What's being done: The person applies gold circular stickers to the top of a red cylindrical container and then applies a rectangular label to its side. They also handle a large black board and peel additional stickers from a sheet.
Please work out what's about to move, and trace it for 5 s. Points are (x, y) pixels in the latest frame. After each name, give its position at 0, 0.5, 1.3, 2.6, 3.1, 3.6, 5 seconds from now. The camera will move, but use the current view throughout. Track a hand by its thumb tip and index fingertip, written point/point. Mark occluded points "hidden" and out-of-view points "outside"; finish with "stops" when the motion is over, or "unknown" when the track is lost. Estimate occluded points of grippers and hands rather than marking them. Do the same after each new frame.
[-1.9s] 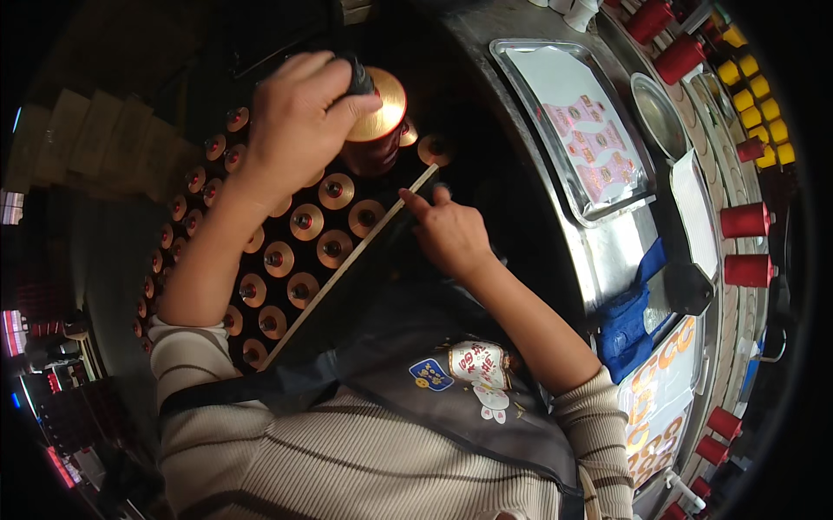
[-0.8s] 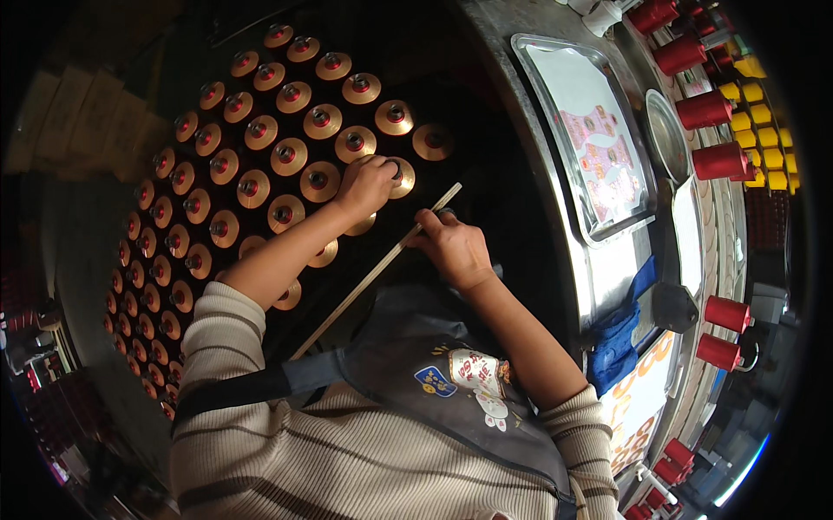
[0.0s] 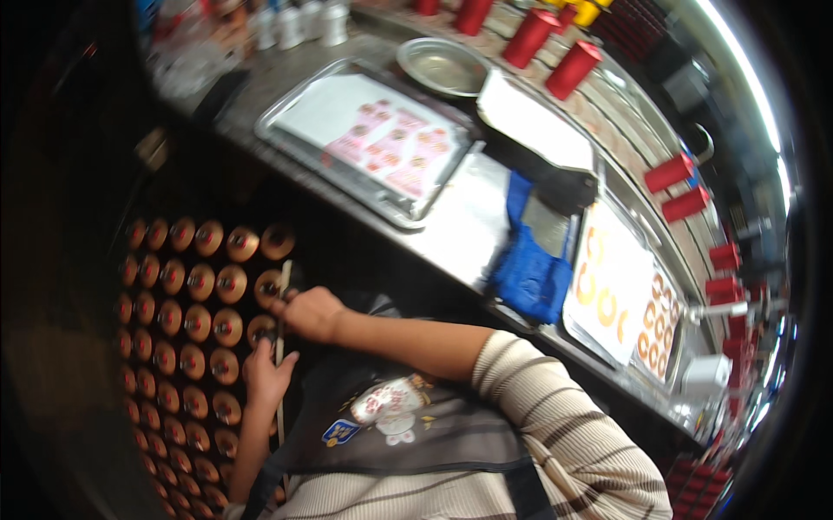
large black board: (281, 377) (267, 332) (239, 312) (263, 351) (286, 429) (307, 463) outside
dark blue scraper: hidden (443, 284) hidden (507, 282) hidden hidden hidden
left hand: (290, 353)/(275, 351) (271, 344)/(261, 332) (244, 335)/(231, 319) (253, 369)/(237, 375) (290, 377)/(271, 379) (305, 363)/(297, 371) outside
right hand: (287, 329)/(276, 305) (493, 255)/(479, 251) (540, 276)/(549, 252) (654, 306)/(655, 306) (356, 196)/(323, 179) (325, 258)/(308, 245) (277, 487)/(253, 460)

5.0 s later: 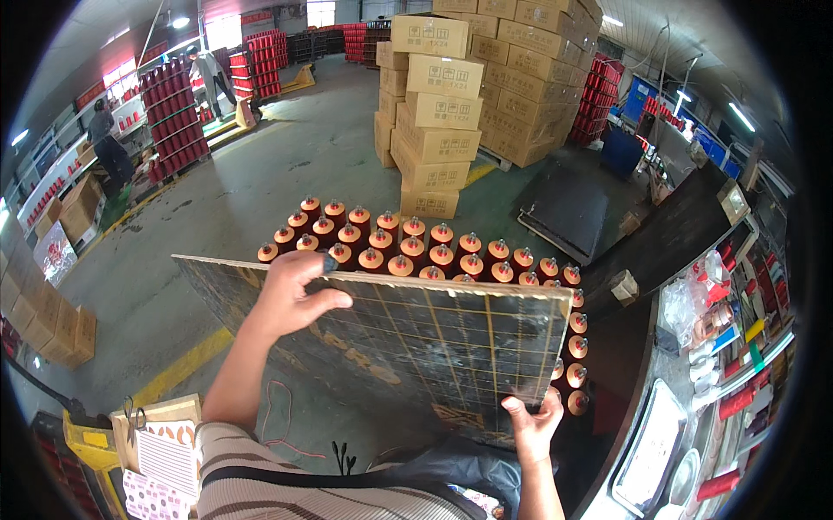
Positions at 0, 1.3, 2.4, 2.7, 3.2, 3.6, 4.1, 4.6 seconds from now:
large black board: (410, 344) (444, 292) (593, 294) (488, 256) (461, 287) (463, 287) (456, 297) (455, 303)
left hand: (354, 304)/(320, 282) (216, 292)/(212, 298) (300, 342)/(312, 345) (296, 355)/(308, 354) (328, 326)/(330, 328) (350, 322)/(353, 325) (348, 348)/(350, 354) (345, 356)/(343, 365)
right hand: (502, 399)/(518, 383) (636, 307)/(667, 271) (601, 297)/(634, 300) (649, 266)/(647, 278) (661, 284)/(662, 289) (658, 291)/(658, 304) (647, 277)/(647, 289) (640, 273)/(639, 286)

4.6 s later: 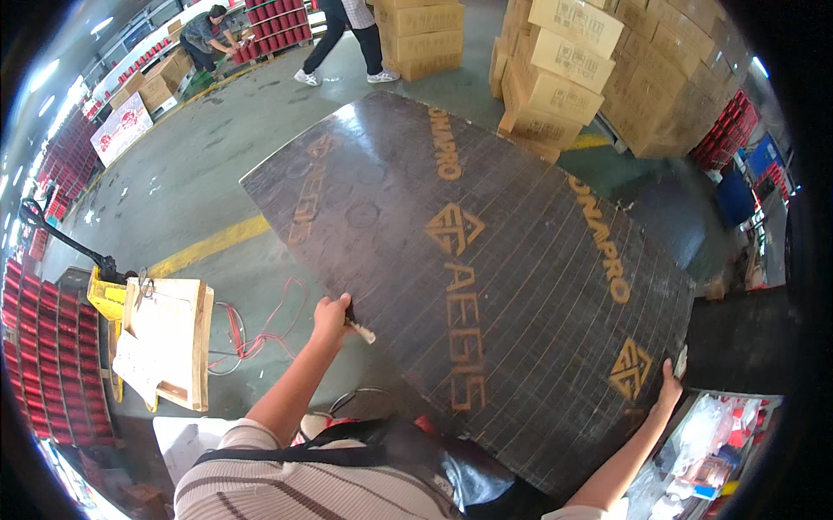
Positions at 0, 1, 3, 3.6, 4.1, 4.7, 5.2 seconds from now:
large black board: (475, 286) (504, 299) (500, 312) (458, 291) (451, 278) (454, 277) (459, 282)
left hand: (348, 292)/(345, 298) (328, 283)/(328, 298) (342, 260)/(349, 274) (369, 299)/(367, 307) (359, 290)/(353, 300) (323, 237)/(324, 239) (324, 239)/(326, 241)
right hand: (672, 355)/(665, 366) (596, 366)/(605, 374) (562, 406)/(569, 414) (555, 424)/(569, 436) (555, 426)/(576, 439) (541, 427)/(571, 438) (539, 425)/(569, 435)

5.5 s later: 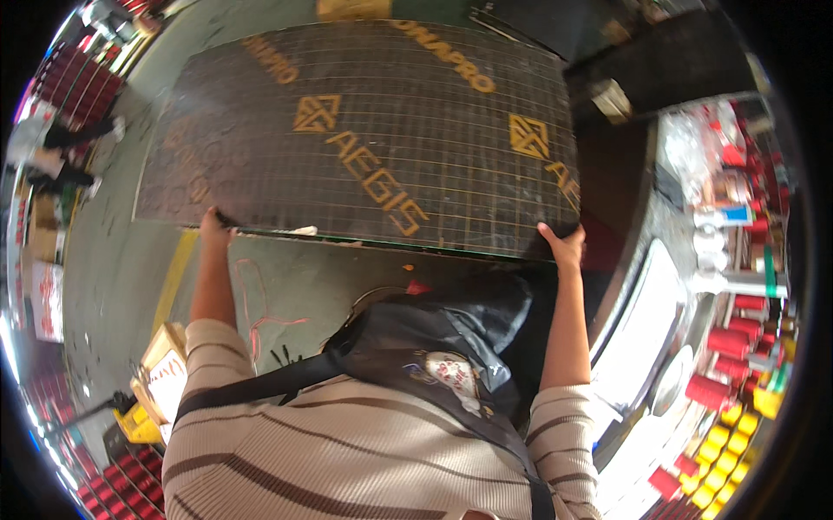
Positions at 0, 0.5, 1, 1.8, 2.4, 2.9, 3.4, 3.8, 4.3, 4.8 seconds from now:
large black board: (364, 143) (396, 123) (432, 134) (419, 118) (414, 115) (468, 109) (541, 193) (541, 193) (541, 193) hidden
left hand: (217, 210)/(215, 209) (351, 139)/(323, 120) (382, 146)/(361, 127) (387, 145)/(363, 134) (386, 147)/(363, 132) (375, 141)/(358, 132) (368, 147)/(349, 130) (396, 144)/(376, 120) (630, 366)/(635, 358) (651, 400)/(656, 397)
right hand: (537, 226)/(577, 221) (513, 222)/(561, 209) (561, 231)/(571, 239) (559, 237)/(570, 246) (561, 239)/(571, 246) (522, 236)/(556, 227) (500, 232)/(534, 226) (532, 390)/(554, 386) (502, 474)/(522, 483) (501, 469)/(519, 477)

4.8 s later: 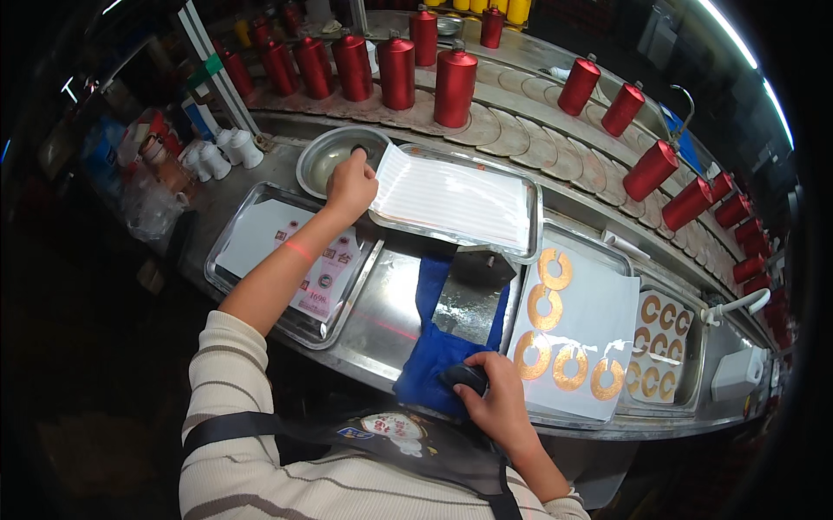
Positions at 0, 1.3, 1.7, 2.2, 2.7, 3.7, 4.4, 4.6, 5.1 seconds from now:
dark blue scraper: (462, 378) (537, 394) (552, 332) (616, 466) (580, 500) hidden (531, 404) (478, 349) (406, 310)
white cover paper sheet: (453, 198) (503, 165) (700, 232) (679, 390) (592, 483) hidden hidden hidden hidden
red cylindrical bottle: hidden hidden hidden hidden hidden (445, 78) (353, 243) (365, 253) (364, 260)
left hand: (369, 177)/(364, 172) (512, 100)/(494, 79) (739, 248)/(725, 208) (674, 437)/(697, 383) (430, 249)/(429, 234) (467, 61)/(432, 39) (368, 265)/(364, 194) (374, 290)/(374, 219) (362, 318)/(358, 239)
right hand: (461, 390)/(472, 363) (543, 350)/(543, 352) (560, 268)/(653, 244) (654, 445)/(655, 438) (598, 487)/(592, 493) (631, 400)/(640, 391) (542, 353)/(545, 334) (449, 343)/(463, 298) (389, 331)/(417, 262)

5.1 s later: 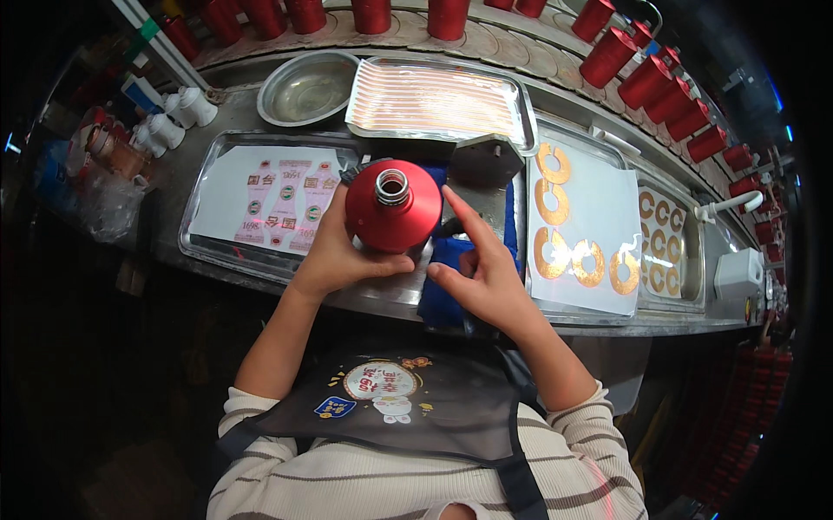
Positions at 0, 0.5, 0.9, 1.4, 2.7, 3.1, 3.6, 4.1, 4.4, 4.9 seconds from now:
dark blue scraper: (452, 255) (532, 222) (566, 209) (631, 237) hidden (476, 267) (481, 300) stops
red cylindrical bottle: (393, 208) (390, 232) (383, 233) (390, 235) (386, 188) (386, 188) (396, 209) stops
gold ring sticker: (553, 162) (553, 162) (547, 159) (619, 196) (441, 250) (418, 199) (419, 217) (415, 222) stops
left hand: (409, 271)/(377, 183) (398, 293)/(368, 195) (397, 297)/(359, 210) (407, 298)/(368, 204) (391, 245)/(394, 209) (396, 222)/(357, 184) (419, 245)/(386, 174) (410, 255)/(382, 184) (405, 248)/(385, 184) (401, 245)/(376, 181)
right hand: (435, 275)/(447, 197) (513, 240)/(514, 218) (557, 177)/(573, 176) (624, 211)/(639, 205) (488, 264)/(487, 202) (461, 192)/(467, 132) (452, 233)/(476, 149) (448, 238)/(471, 147) (446, 238)/(468, 147) (449, 233)/(456, 155)

